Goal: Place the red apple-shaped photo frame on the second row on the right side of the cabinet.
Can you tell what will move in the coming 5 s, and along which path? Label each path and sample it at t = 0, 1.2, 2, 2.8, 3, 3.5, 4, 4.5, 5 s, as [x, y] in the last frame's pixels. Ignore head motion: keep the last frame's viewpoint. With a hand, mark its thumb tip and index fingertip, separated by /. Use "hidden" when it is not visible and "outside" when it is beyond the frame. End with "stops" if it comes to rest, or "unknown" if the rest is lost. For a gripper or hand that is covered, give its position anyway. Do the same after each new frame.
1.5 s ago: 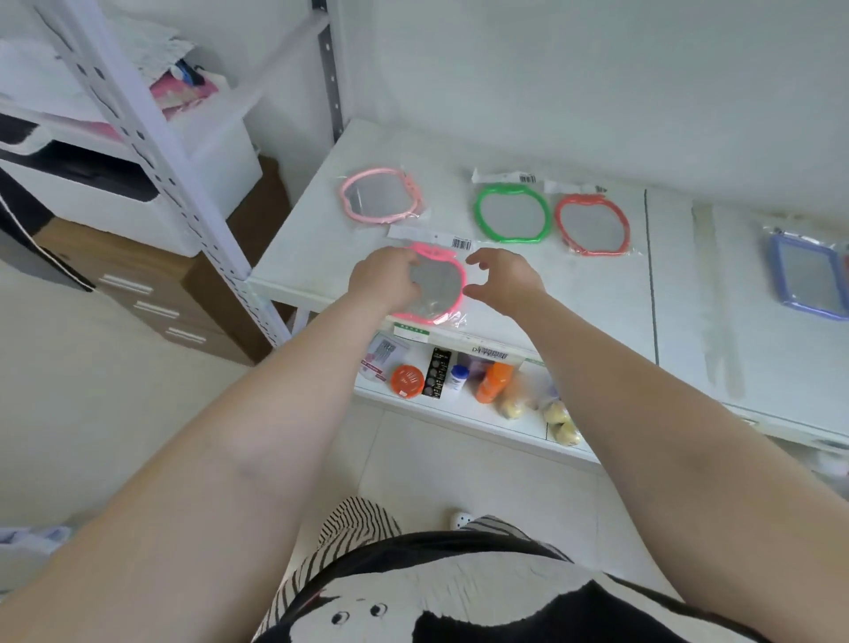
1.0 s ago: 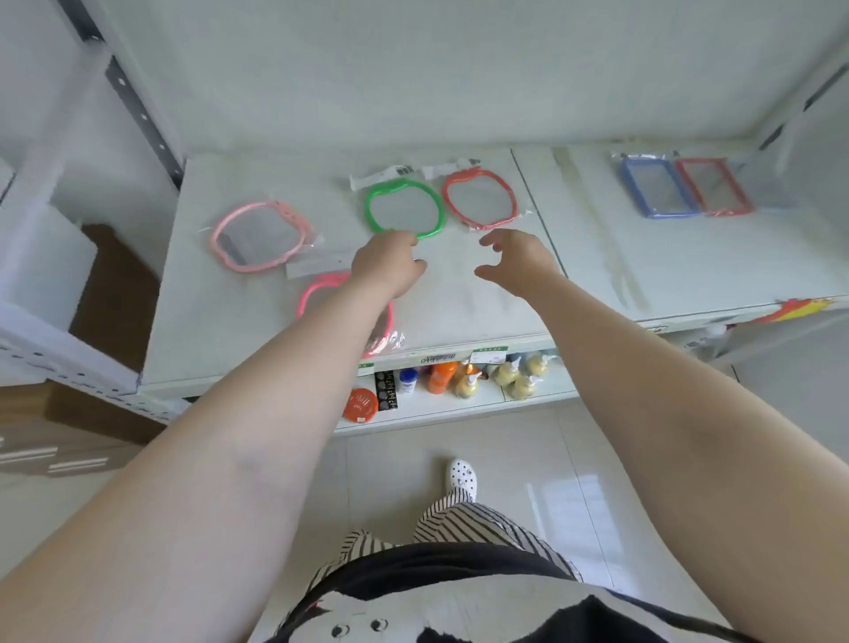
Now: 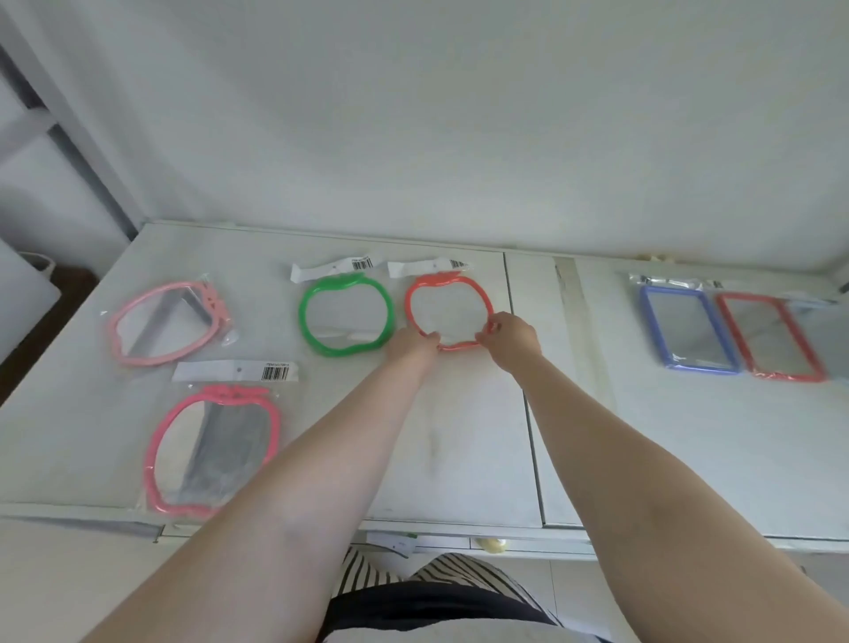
red apple-shaped photo frame: [450, 312] [432, 487] outside outside outside outside outside outside outside
left hand: [436, 332]/[420, 342] [382, 513]/[377, 503] outside outside outside outside outside outside outside
right hand: [479, 332]/[488, 331] [473, 547]/[490, 582] outside outside outside outside outside outside outside

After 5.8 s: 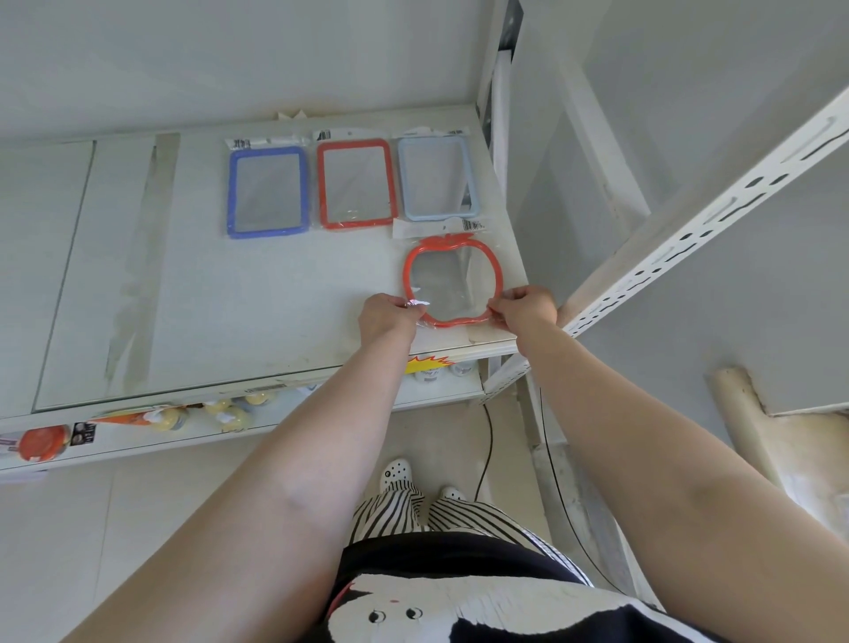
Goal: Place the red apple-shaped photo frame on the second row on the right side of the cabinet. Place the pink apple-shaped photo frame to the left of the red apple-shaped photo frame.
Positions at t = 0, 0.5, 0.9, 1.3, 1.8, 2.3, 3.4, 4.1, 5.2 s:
left hand: [425, 302]/[412, 305] [436, 286]/[415, 251] [449, 310]/[432, 246] [448, 308]/[433, 245] [401, 273]/[403, 242] [299, 403]/[296, 359] outside outside outside
right hand: [491, 306]/[501, 301] [495, 283]/[525, 268] [466, 256]/[474, 223] [463, 264]/[474, 222] [465, 278]/[465, 257] [363, 387]/[358, 349] outside outside outside

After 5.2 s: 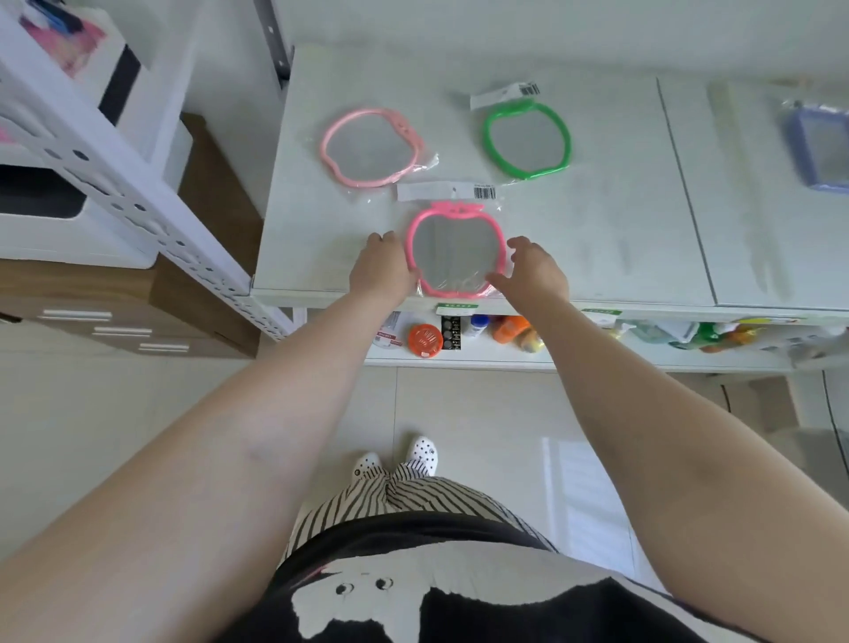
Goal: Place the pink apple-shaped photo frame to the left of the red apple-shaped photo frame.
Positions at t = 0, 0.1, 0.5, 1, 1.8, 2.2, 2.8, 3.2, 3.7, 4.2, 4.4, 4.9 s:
bright pink apple-shaped photo frame: [456, 251] [456, 251] [461, 255] [501, 286] [731, 414] outside outside outside outside outside stops
left hand: [414, 269]/[392, 249] [419, 269]/[395, 247] [428, 267]/[423, 258] [462, 295]/[460, 284] [689, 419]/[701, 412] outside outside outside outside outside outside outside
right hand: [490, 273]/[512, 245] [488, 275]/[511, 251] [506, 271]/[505, 269] [537, 323]/[554, 311] [783, 469]/[786, 471] outside outside outside outside outside outside outside

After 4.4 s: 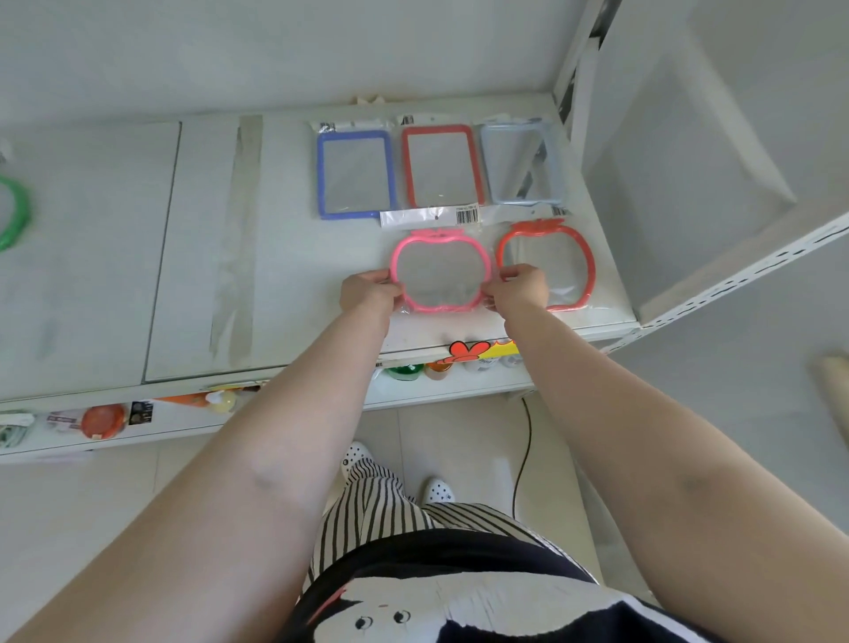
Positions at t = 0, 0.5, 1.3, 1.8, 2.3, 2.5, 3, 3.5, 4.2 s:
left hand: [405, 291]/[394, 275] [405, 298]/[396, 287] [402, 284]/[379, 268] [442, 306]/[418, 248] [446, 304]/[424, 250] [468, 300]/[449, 243] [478, 309]/[463, 253] [334, 290]/[332, 262] outside
right hand: [482, 291]/[489, 277] [494, 281]/[508, 270] [472, 283]/[485, 248] [467, 284]/[473, 245] [477, 282]/[507, 240] [495, 275]/[537, 244] [495, 276]/[537, 248] [407, 281]/[406, 254] [59, 380]/[63, 344]

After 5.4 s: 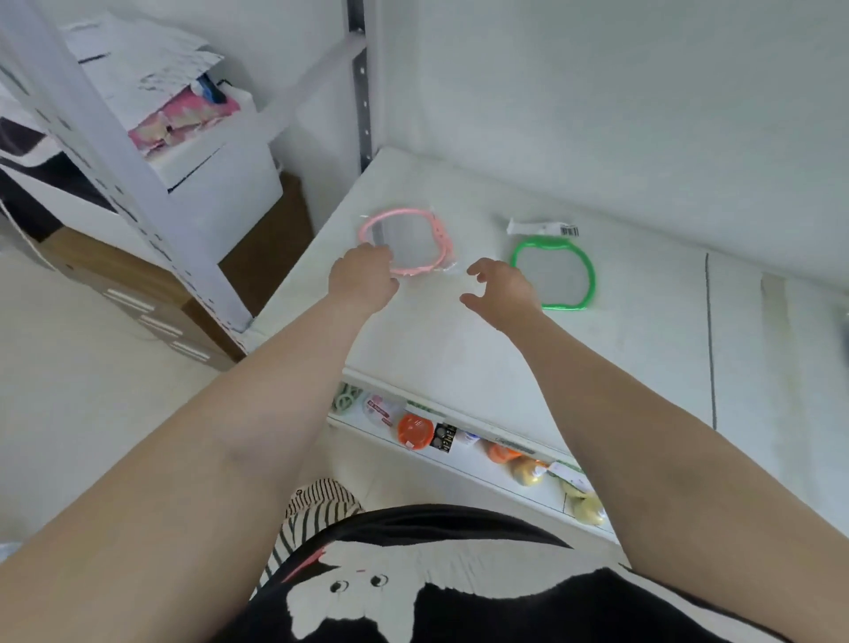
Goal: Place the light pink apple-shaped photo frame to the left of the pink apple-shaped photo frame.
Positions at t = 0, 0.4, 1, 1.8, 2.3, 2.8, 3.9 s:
light pink apple-shaped photo frame: [405, 241] [405, 241] [406, 243] [441, 274] [434, 316] [426, 448] outside
left hand: [389, 274]/[385, 254] [356, 243]/[364, 229] [370, 249]/[372, 231] [387, 275]/[389, 270] [380, 309]/[380, 302] [368, 428]/[369, 419] outside
right hand: [466, 293]/[472, 268] [416, 282]/[437, 268] [415, 273]/[416, 290] [469, 293]/[480, 283] [464, 359]/[459, 356] [444, 512]/[453, 501] outside

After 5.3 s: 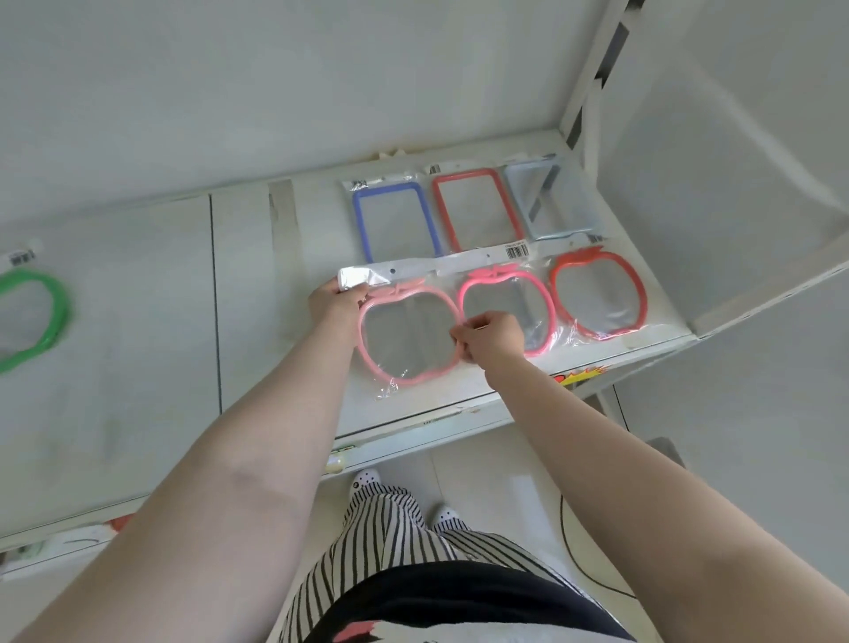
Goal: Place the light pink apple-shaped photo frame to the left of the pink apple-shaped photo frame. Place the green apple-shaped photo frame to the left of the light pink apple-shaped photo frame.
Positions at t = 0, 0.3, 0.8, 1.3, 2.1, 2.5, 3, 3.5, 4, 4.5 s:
left hand: [368, 290]/[364, 281] [369, 293]/[365, 288] [375, 294]/[336, 269] [440, 350]/[423, 298] [426, 345]/[409, 298] [324, 381]/[322, 339] [96, 532]/[97, 481] outside outside outside
right hand: [456, 336]/[461, 334] [452, 332]/[469, 339] [451, 333]/[483, 329] [455, 338]/[471, 302] [458, 331]/[474, 299] [399, 359]/[395, 329] [185, 483]/[187, 447] outside outside outside

